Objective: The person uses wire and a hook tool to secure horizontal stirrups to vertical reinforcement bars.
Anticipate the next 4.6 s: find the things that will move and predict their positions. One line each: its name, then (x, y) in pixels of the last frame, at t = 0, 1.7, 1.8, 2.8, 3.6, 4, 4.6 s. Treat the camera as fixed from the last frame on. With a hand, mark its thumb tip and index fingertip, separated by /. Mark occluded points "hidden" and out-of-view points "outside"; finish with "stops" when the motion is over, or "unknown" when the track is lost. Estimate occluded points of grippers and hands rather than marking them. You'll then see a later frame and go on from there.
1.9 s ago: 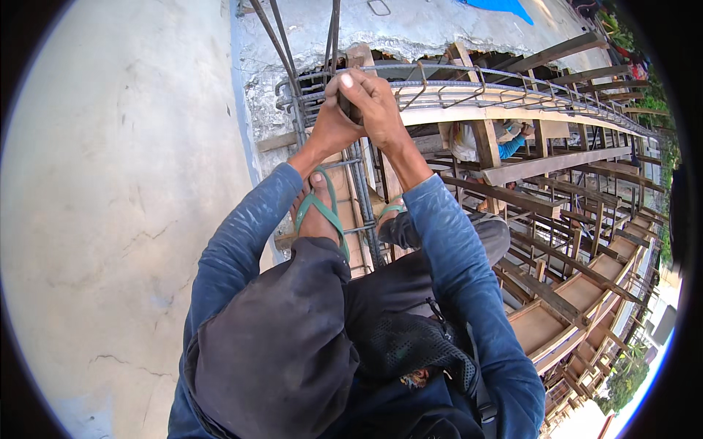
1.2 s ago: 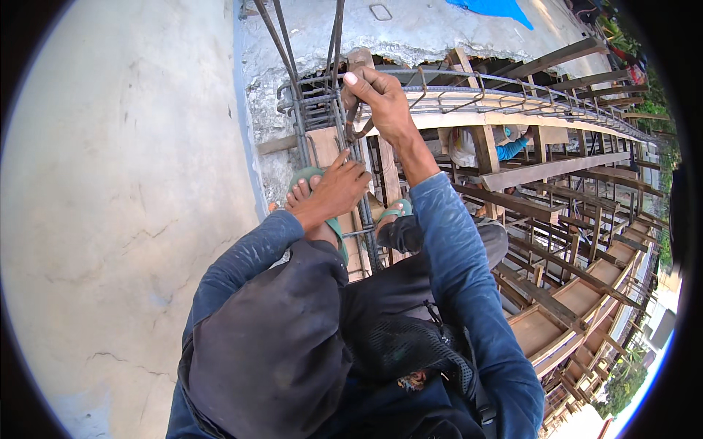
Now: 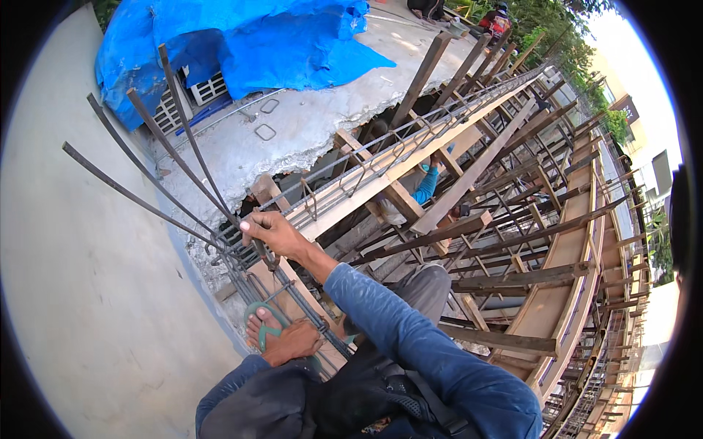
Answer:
steel pincers with orange and black handles: (263, 248) (250, 260) (249, 262) (312, 268) (347, 298) (360, 319) (318, 272)
thin tie wire: hidden hidden hidden (282, 272) (333, 298) (339, 303) (346, 322)
left hand: (325, 343)/(311, 341) (279, 280)/(277, 290) (279, 280)/(278, 289) (280, 281)/(284, 277) (340, 321)/(337, 316) (340, 333)/(338, 331) (337, 331)/(335, 328)
right hand: (243, 223)/(253, 241) (235, 223)/(250, 251) (233, 226)/(249, 252) (358, 228)/(348, 243) (388, 259)/(381, 276) (371, 313)/(360, 314) (342, 286)/(338, 271)

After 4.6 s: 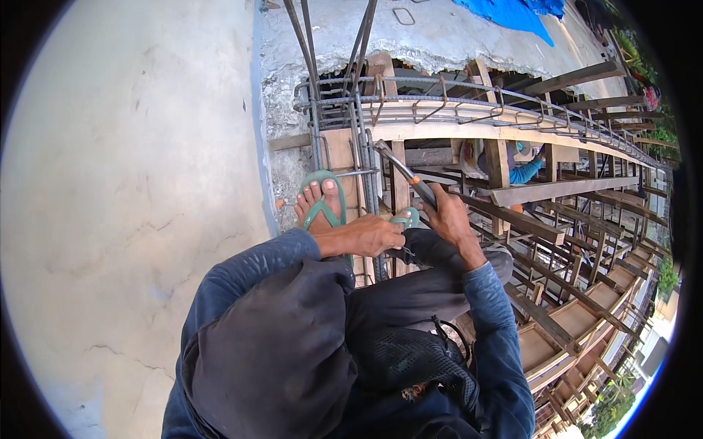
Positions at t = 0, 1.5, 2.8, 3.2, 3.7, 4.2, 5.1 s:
steel pincers with orange and black handles: (410, 177) (404, 173) (382, 182) (380, 179) (416, 101) (410, 87) (415, 92)
thin tie wire: (406, 244) (406, 244) (365, 165) (336, 144) (347, 169) (347, 170) (371, 189)
left hand: (392, 247)/(392, 243) (390, 241)/(392, 241) (369, 176)/(373, 179) (337, 147)/(343, 152) (344, 171)/(350, 178) (346, 172)/(352, 180) (370, 194)/(373, 200)
right hand: (424, 206)/(430, 189) (413, 192)/(424, 181) (382, 208)/(399, 196) (380, 206)/(400, 194) (408, 128)/(432, 126) (403, 113)/(430, 99) (375, 186)/(370, 188)

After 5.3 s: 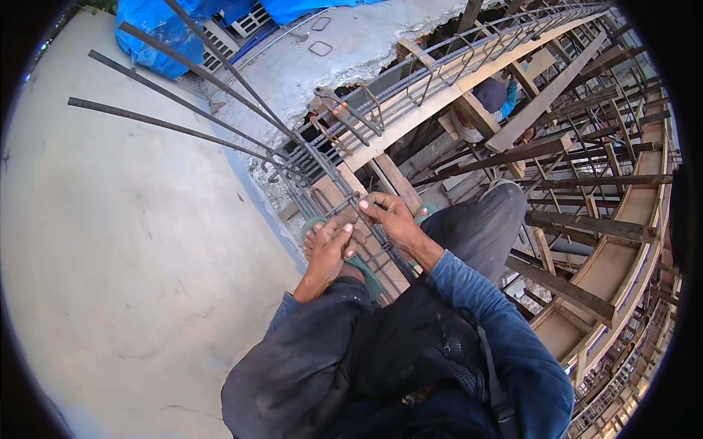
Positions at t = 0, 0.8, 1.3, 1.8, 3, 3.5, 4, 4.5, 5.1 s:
thin tie wire: (356, 215) (358, 225) (363, 224) (348, 220) (353, 222) (353, 216) (365, 219) (348, 212) (290, 215)
left hand: (351, 223)/(358, 223) (355, 226)/(358, 226) (354, 226)/(359, 227) (342, 221)/(347, 221) (352, 224)/(356, 227) (345, 226)/(347, 228) (358, 231)/(361, 234) (344, 207)/(346, 207) (248, 186)/(258, 182)
right hand: (361, 206)/(356, 212) (365, 221)/(363, 224) (369, 219)/(371, 224) (395, 188)/(400, 183) (357, 219)/(363, 225) (362, 208)/(363, 215) (382, 192)/(383, 198) (359, 219)/(361, 208) (343, 238)/(348, 239)

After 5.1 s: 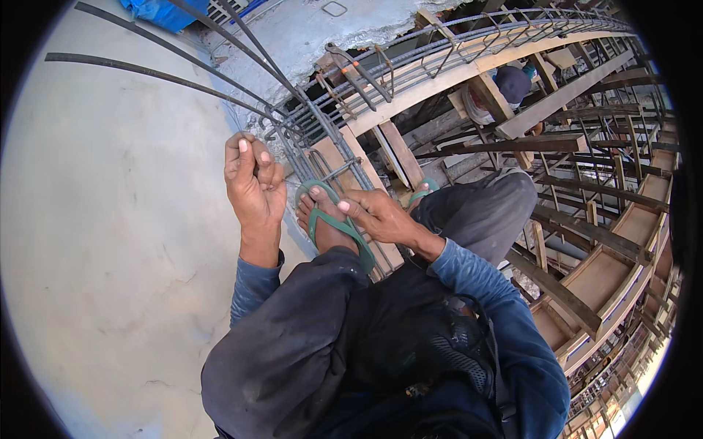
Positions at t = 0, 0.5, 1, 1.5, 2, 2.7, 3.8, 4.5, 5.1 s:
thin tie wire: (288, 176) (304, 175) (324, 181) (414, 212) (451, 196) (356, 213) (383, 184) (393, 164) (399, 168)
left hand: (243, 141)/(255, 136) (236, 150)/(244, 146) (235, 158)/(242, 155) (288, 139)/(295, 135) (335, 149)/(344, 155) (281, 154)/(302, 146) (381, 176)/(385, 185) (357, 165)/(358, 168) (391, 177)/(398, 182)
right hand: (343, 206)/(348, 207) (397, 177)/(403, 175) (415, 171)/(424, 171) (484, 213)/(493, 210) (584, 215)/(578, 217) (399, 236)/(403, 235) (391, 187)/(404, 186) (426, 152)/(425, 151) (410, 144)/(398, 155)

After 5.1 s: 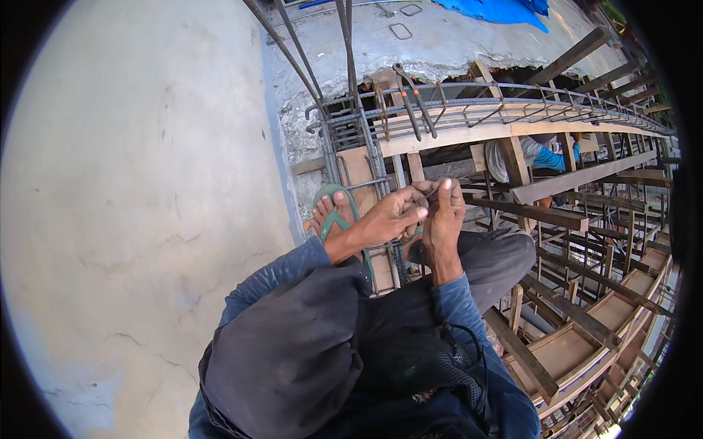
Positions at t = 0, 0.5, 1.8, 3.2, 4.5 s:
thin tie wire: (432, 198) (453, 210) (423, 149) (388, 176) (388, 195)
left hand: (424, 204)/(426, 211) (430, 224)/(431, 234) (389, 171)/(392, 182) (351, 156)/(349, 149) (363, 202)/(369, 201)
right hand: (449, 180)/(433, 186) (511, 164)/(495, 170) (485, 70)/(468, 95) (429, 188)/(423, 186) (398, 211)/(410, 211)

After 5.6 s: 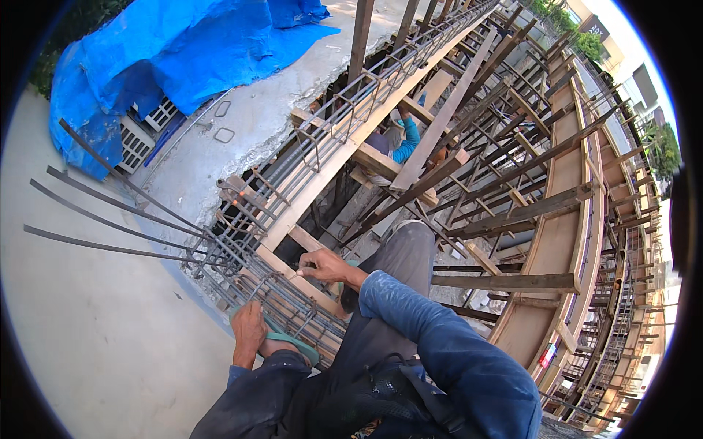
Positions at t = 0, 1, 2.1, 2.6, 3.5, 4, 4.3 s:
thin tie wire: (282, 285) (300, 273) (304, 274) (315, 281) (288, 286) (289, 284) (281, 283)
left hand: (261, 310)/(260, 310) (293, 311)/(304, 318) (300, 305)/(303, 303) (310, 313)/(310, 310) (267, 311)/(262, 306) (270, 309)/(265, 306) (251, 306)/(248, 301)
right hand: (298, 275)/(307, 269) (304, 239)/(303, 249) (314, 251)/(313, 247) (314, 248)/(313, 246) (310, 257)/(307, 252) stops

